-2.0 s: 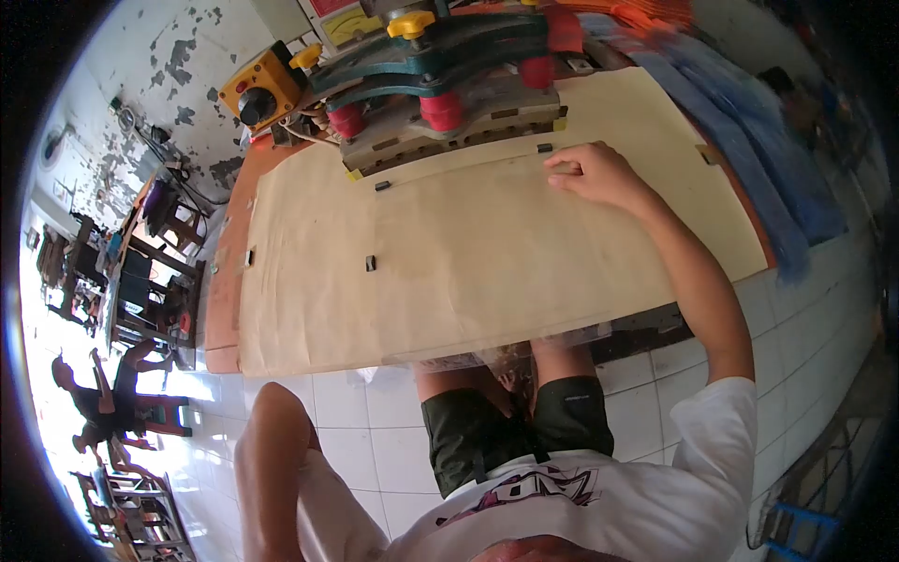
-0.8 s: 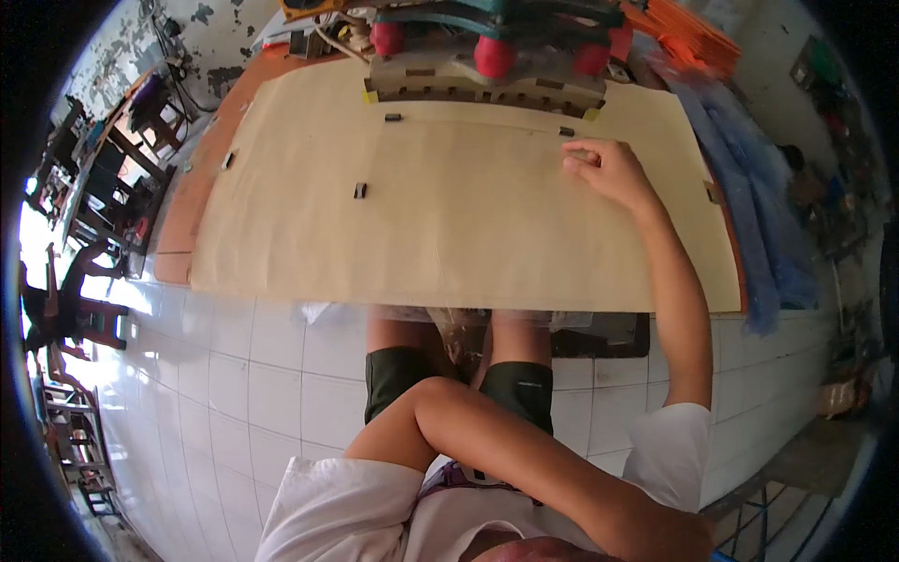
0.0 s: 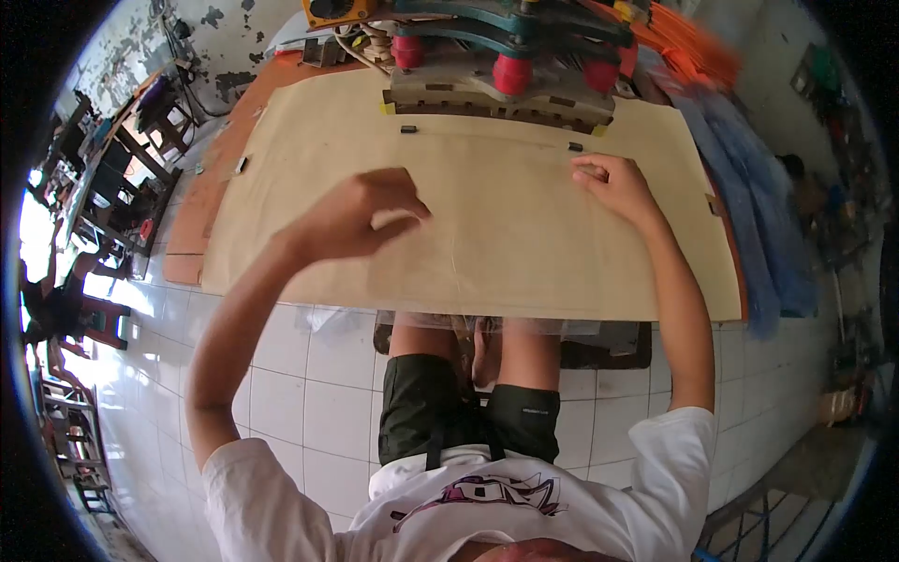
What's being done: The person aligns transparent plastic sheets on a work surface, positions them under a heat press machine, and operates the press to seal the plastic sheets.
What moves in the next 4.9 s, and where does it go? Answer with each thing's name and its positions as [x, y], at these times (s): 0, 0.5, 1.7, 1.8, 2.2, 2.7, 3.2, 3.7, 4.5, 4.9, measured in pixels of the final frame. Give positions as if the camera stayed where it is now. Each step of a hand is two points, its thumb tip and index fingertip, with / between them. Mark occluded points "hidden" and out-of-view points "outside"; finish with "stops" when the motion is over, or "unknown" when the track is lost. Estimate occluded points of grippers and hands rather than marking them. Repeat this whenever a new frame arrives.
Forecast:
left hand: [410, 228]/[421, 221] [391, 169]/[386, 162] [392, 163]/[398, 145] [392, 163]/[398, 144] [392, 162]/[398, 145] [391, 162]/[396, 145] [391, 164]/[397, 147] [393, 163]/[400, 146] stops

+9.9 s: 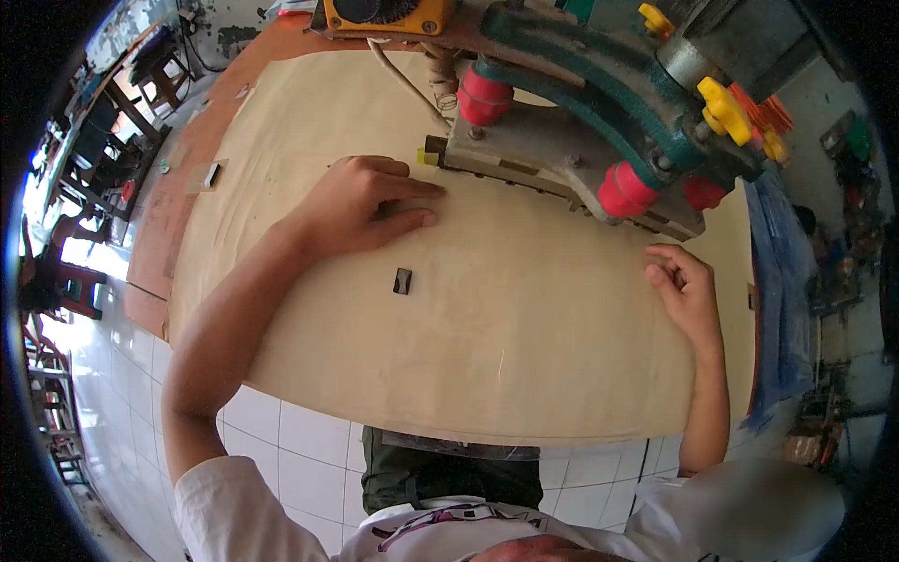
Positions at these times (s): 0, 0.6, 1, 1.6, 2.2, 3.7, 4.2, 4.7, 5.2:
left hand: [420, 217]/[430, 196] [422, 216]/[433, 194] [395, 183]/[394, 179] [346, 138]/[324, 111] [355, 132]/[336, 89] [364, 145]/[356, 111] stops
right hand: [652, 270]/[651, 252] [650, 269]/[650, 252] [657, 270]/[655, 261] [702, 238]/[712, 240] [724, 235]/[740, 231] [765, 306]/[777, 309] [765, 356]/[770, 364] [776, 356]/[784, 351] [779, 358]/[783, 358]

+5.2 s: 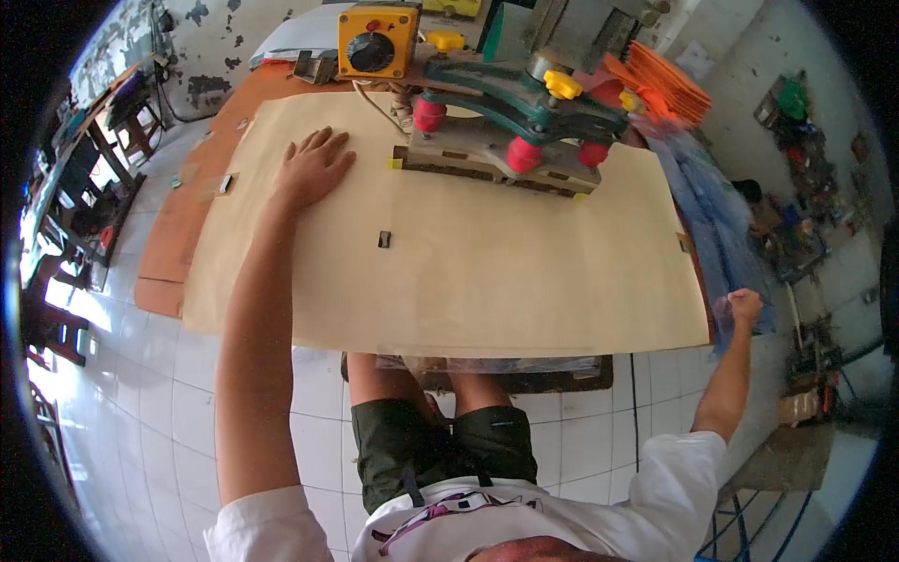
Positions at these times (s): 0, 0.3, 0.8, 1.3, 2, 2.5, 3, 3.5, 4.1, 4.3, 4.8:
long clear plastic strip: [707, 236] [706, 236] [703, 236] [713, 232] [717, 219] [715, 213] [709, 256] [704, 243] [708, 240] stops
right hand: [732, 295]/[736, 294] [734, 295]/[737, 294] [730, 296]/[734, 296] [748, 272]/[749, 278] [732, 201]/[725, 194] [729, 197]/[721, 192] [722, 278]/[722, 267] [729, 346]/[729, 337] [753, 341]/[752, 328] [755, 337]/[756, 324] [744, 351]/[751, 333]

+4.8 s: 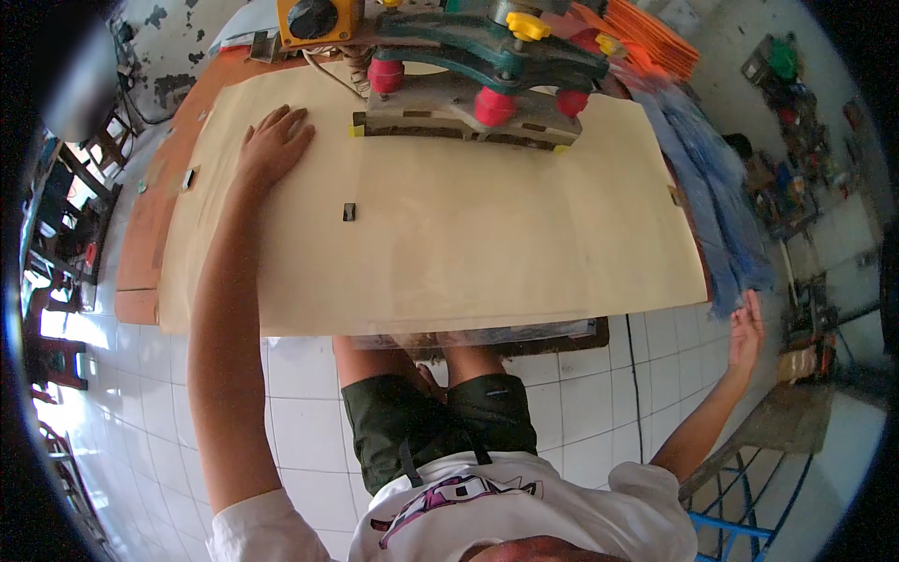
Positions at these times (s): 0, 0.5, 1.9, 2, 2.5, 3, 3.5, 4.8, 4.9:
long clear plastic strip: [707, 194] [705, 198] [721, 179] [718, 176] [709, 187] [698, 196] [687, 184] [686, 178] [689, 177]
left hand: [308, 130]/[298, 111] [308, 130]/[299, 110] [658, 242]/[691, 196] [696, 231]/[715, 173] [712, 231]/[700, 198] [682, 207]/[682, 194] [657, 135]/[654, 120] [649, 157]/[640, 146] [651, 161]/[642, 151]
right hand: [744, 311]/[751, 291] [738, 310]/[739, 302] [743, 214]/[741, 181] [742, 214]/[738, 180] [723, 222]/[718, 189] [705, 227]/[708, 214] [703, 227]/[710, 228] [717, 164]/[707, 183] [726, 166]/[712, 182]

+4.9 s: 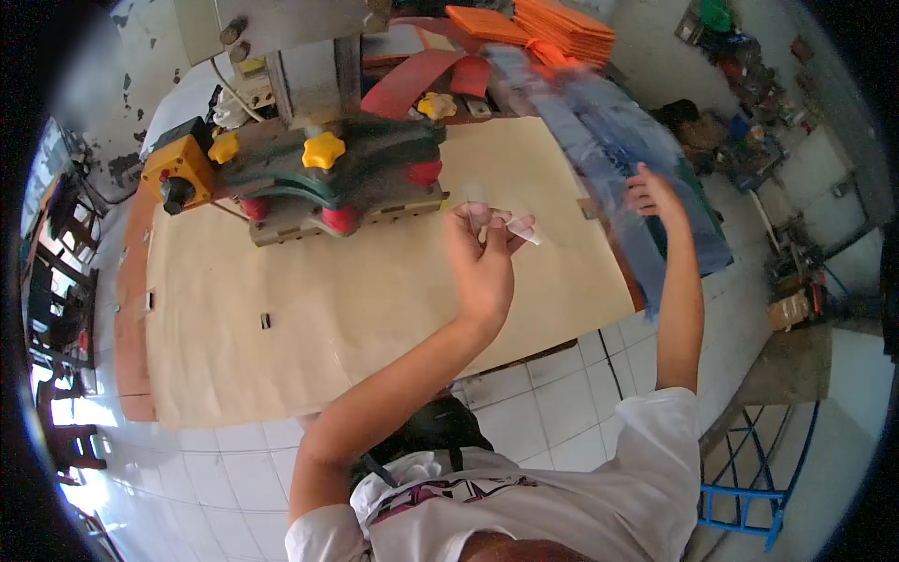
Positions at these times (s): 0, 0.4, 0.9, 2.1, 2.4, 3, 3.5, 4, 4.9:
long clear plastic strip: [579, 200] [591, 202] [509, 228] [395, 337] [387, 340] [485, 348] [467, 316] [444, 245] [377, 197]
left hand: [500, 220]/[487, 212] [515, 221]/[505, 215] [322, 285]/[309, 270] [146, 423]/[135, 417] [145, 408]/[146, 401] [155, 383]/[148, 380] stops
right hand: [638, 165]/[627, 183] [630, 183]/[626, 173] [641, 162]/[638, 170] [515, 333]/[528, 261] [548, 303]/[544, 272] [863, 301]/[867, 290] [850, 226]/[847, 216] [726, 100]/[725, 97] [557, 64]/[567, 61]

